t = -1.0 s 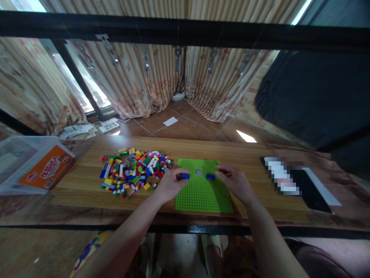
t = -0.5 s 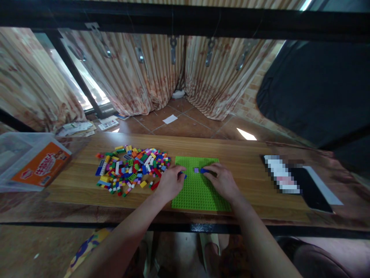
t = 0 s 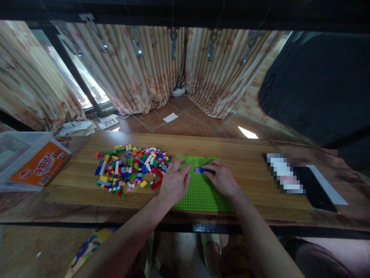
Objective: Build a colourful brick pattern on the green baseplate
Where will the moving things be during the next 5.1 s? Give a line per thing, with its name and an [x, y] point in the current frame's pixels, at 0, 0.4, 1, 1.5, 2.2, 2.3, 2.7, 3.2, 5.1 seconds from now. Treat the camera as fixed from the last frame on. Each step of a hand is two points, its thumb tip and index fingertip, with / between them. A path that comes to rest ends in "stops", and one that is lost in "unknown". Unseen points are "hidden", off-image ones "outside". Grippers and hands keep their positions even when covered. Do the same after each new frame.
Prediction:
left hand: [189, 175]/[192, 166] [201, 182]/[202, 170] [198, 183]/[201, 167] [163, 156]/[163, 147] [127, 143]/[126, 138] [125, 144]/[125, 139] [118, 153]/[124, 146] [118, 169]/[131, 160] [114, 166]/[117, 163]
right hand: [204, 171]/[200, 169] [204, 171]/[201, 169] [206, 172]/[204, 163] [180, 177]/[175, 172] [167, 180]/[163, 174] [163, 180]/[158, 175] [151, 174]/[151, 169] [136, 173]/[131, 167] [148, 177]/[149, 170]

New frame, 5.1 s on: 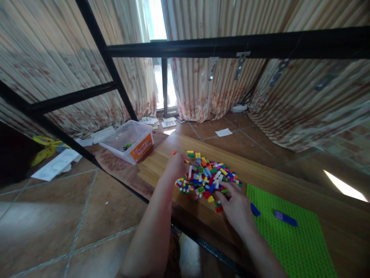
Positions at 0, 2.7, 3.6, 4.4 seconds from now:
dark green brick: hidden hidden [238, 188] [243, 194]
left hand: [189, 166]/[190, 164] [207, 157]/[205, 151] [240, 175]/[238, 184] [240, 178]/[242, 191]
right hand: [218, 191]/[218, 184] outside [234, 190]/[236, 177] [248, 181]/[239, 185]

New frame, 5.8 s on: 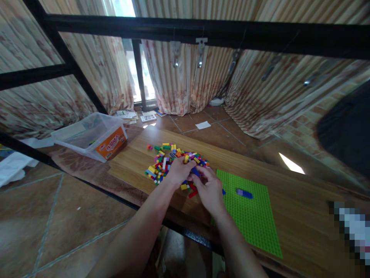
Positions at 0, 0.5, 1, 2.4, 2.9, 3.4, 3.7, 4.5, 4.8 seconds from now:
dark blue brick: [195, 171] [211, 174] [233, 185] [202, 182] hidden hidden hidden [200, 183] [200, 183]
left hand: [197, 162]/[194, 165] [188, 163]/[188, 159] [187, 166]/[192, 156] unknown
right hand: [194, 175]/[193, 168] [212, 177]/[209, 172] [238, 189]/[233, 182] [205, 183]/[205, 179] [183, 167]/[184, 163] [203, 165]/[199, 156] [233, 183]/[232, 181] [251, 189]/[245, 188] [245, 190]/[242, 188]

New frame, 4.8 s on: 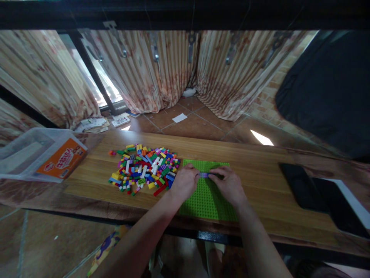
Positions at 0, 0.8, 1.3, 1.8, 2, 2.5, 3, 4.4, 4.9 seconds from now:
blue rectangular brick: [166, 186] [166, 186] [166, 186] [166, 186] [166, 186] [166, 186] [166, 186] [158, 185] [177, 181]
left hand: [199, 176]/[200, 177] [199, 175]/[199, 180] [198, 176]/[198, 181] [199, 176]/[200, 177] [196, 176]/[198, 169] [199, 177]/[201, 175] [200, 176]/[202, 178] [158, 161]/[163, 160] [164, 162]/[169, 164]
right hand: [210, 174]/[209, 173] [208, 174]/[206, 174] [203, 173]/[206, 174] [204, 171]/[205, 173] [218, 167]/[214, 169] [213, 173]/[212, 175] [213, 174]/[212, 176] [171, 189]/[166, 176] [187, 184]/[185, 175]

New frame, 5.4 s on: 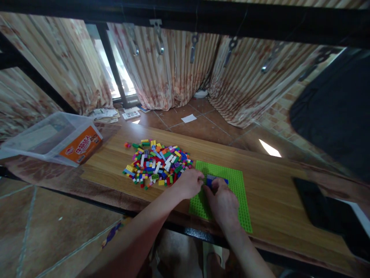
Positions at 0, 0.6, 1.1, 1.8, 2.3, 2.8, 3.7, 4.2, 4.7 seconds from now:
left hand: [202, 182]/[205, 184] [203, 179]/[205, 178] [208, 185]/[207, 179] [206, 186]/[205, 180] [202, 181]/[203, 174] [173, 162]/[175, 159] [174, 171]/[177, 167] stops
right hand: [208, 186]/[212, 187] [212, 181]/[211, 185] [212, 180]/[211, 184] [211, 180]/[211, 186] [235, 177]/[234, 186] [228, 174]/[227, 179] [227, 172]/[225, 177] stops

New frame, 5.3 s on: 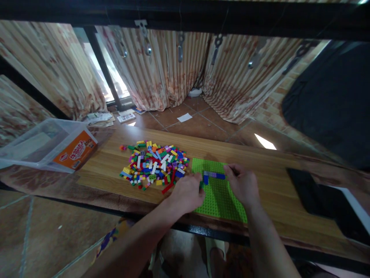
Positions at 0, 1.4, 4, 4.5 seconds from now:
left hand: [200, 189]/[201, 182] [202, 185]/[204, 174] [176, 176]/[181, 173] [181, 175]/[182, 172]
right hand: [225, 166]/[223, 171] [209, 185]/[211, 194] unknown

